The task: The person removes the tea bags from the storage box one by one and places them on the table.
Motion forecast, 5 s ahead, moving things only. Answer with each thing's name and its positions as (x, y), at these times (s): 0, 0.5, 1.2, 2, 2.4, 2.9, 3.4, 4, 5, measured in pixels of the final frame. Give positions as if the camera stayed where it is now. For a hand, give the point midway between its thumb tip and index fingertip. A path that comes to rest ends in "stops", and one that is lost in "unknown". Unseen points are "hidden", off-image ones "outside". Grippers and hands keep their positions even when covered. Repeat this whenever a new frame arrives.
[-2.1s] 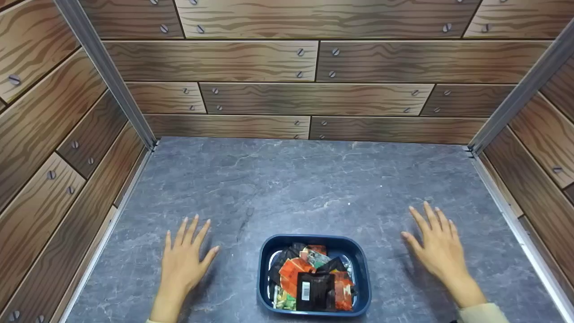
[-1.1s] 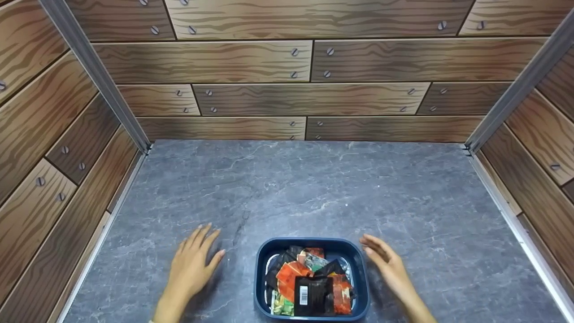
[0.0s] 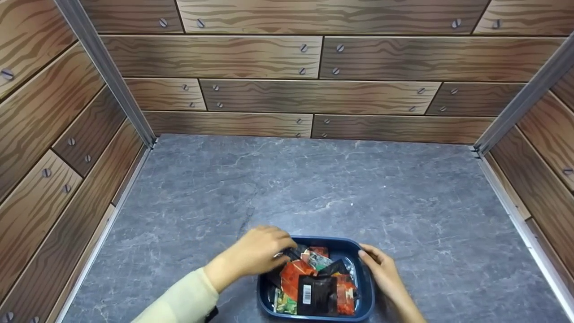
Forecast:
bright orange and black tea bag: (292, 275) (294, 279) (302, 264) (323, 209) (323, 200) (325, 187) stops
left hand: (301, 254) (311, 272) (314, 257) (333, 205) (333, 196) (330, 182) (324, 183) (320, 197) (321, 285)

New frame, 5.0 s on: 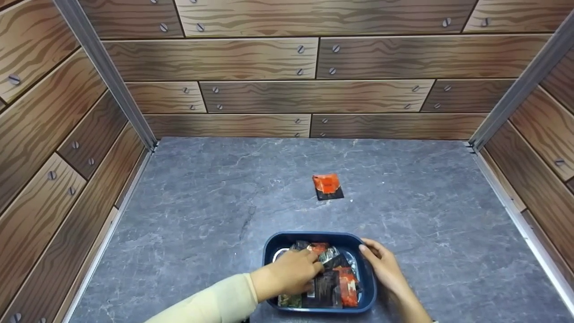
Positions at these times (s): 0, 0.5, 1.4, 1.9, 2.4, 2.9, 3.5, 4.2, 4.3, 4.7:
black tea bag with barcode: (321, 290) (323, 293) (331, 279) (297, 225) (255, 193) (225, 185) stops
left hand: (323, 279) (330, 282) (339, 271) (300, 224) (259, 194) (228, 188) (222, 191) (243, 184) (251, 186) (287, 212)

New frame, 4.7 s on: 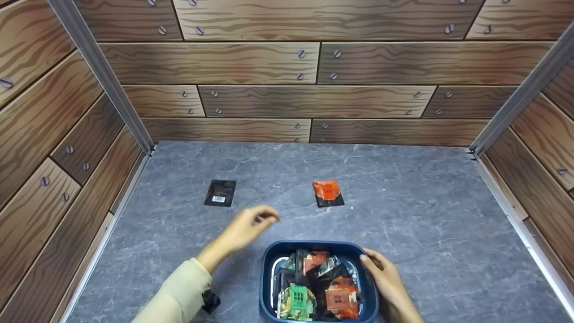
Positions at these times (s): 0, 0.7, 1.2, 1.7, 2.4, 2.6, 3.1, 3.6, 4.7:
green and yellow patterned tea bag: (297, 298) (297, 298) (298, 300) (300, 303) (290, 291) (289, 284) (286, 239) (258, 202) (255, 190)
left hand: (287, 220) (314, 285) (302, 289) (306, 285) (301, 274) (301, 267) (291, 228) (264, 193) (260, 185)

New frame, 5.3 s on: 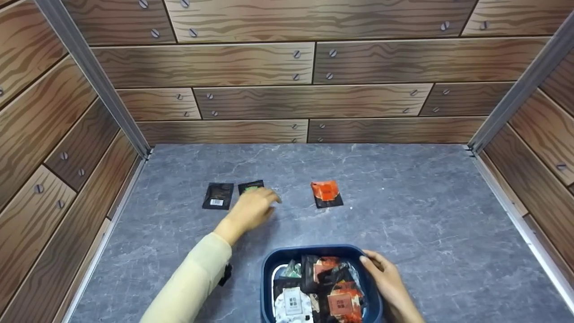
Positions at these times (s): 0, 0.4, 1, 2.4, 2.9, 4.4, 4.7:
white and black tea bag: (292, 301) (292, 301) (294, 308) (302, 305) (316, 276) (275, 190) (278, 190)
left hand: (286, 207) (303, 238) (315, 291) (315, 294) (325, 273) (280, 194) (281, 195)

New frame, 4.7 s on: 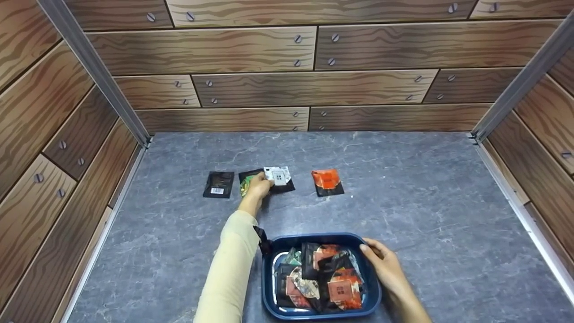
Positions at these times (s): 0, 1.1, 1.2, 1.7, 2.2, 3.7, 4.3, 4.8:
reddish-brown patterned tea bag: (342, 290) (342, 290) (342, 290) (342, 290) (342, 290) (346, 292) (351, 279) (344, 242)
left hand: (282, 183) (295, 184) (298, 192) (281, 241) (305, 261) (351, 271) (352, 267) (344, 234)

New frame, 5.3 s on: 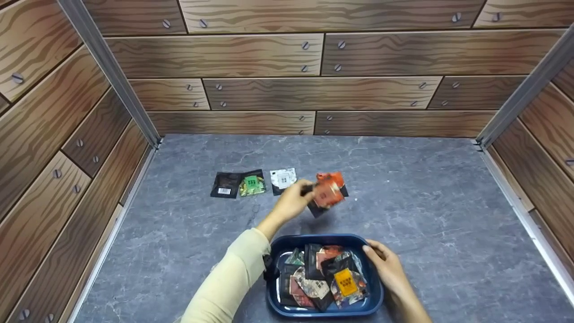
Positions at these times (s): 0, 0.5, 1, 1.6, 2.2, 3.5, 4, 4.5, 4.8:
reddish-brown patterned tea bag: (325, 195) (303, 183) stops
dark tea bag with yellow label: (345, 283) (345, 283) (345, 283) (345, 283) (345, 283) (350, 288) (346, 285) (320, 245) (285, 217)
left hand: (323, 195) (304, 190) (309, 192) (313, 188) (358, 250) (362, 277) (355, 274) (327, 242) (295, 216)

